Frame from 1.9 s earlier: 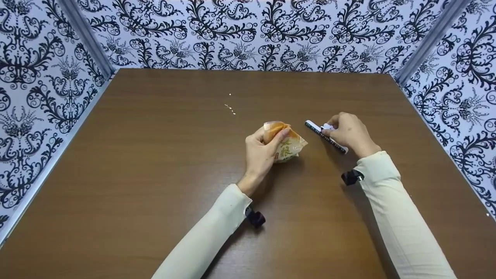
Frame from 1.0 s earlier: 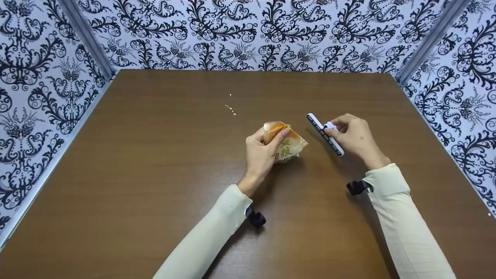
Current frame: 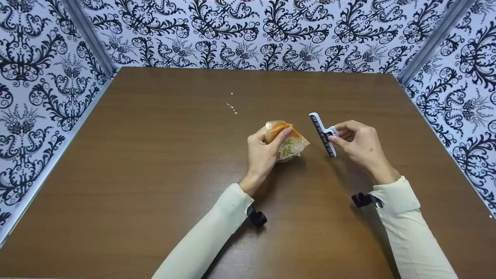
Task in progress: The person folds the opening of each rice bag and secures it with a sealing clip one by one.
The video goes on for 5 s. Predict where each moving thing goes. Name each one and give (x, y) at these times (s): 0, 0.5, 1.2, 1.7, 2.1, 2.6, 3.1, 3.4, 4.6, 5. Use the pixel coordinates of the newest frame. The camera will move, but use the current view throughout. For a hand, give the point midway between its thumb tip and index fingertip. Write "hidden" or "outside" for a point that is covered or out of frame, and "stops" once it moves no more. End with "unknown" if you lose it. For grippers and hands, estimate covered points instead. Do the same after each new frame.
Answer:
white and black sealing clip: (325, 134) (325, 136) (324, 142) (324, 146) (324, 151) (325, 153) (324, 152) (323, 151) (321, 148) (320, 147)
right hand: (333, 136) (333, 139) (331, 144) (331, 148) (332, 153) (334, 154) (331, 153) (331, 152) (327, 148) (327, 147)

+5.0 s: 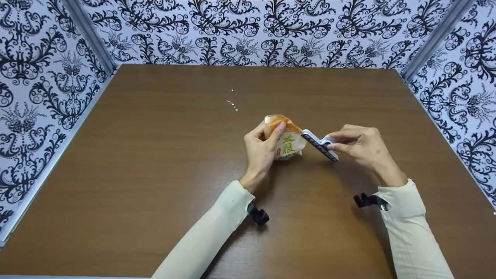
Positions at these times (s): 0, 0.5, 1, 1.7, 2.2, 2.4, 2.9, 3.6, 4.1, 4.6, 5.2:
white and black sealing clip: (322, 144) (321, 143) (321, 143) (319, 143) (318, 143) (317, 143) (316, 142) (314, 140) stops

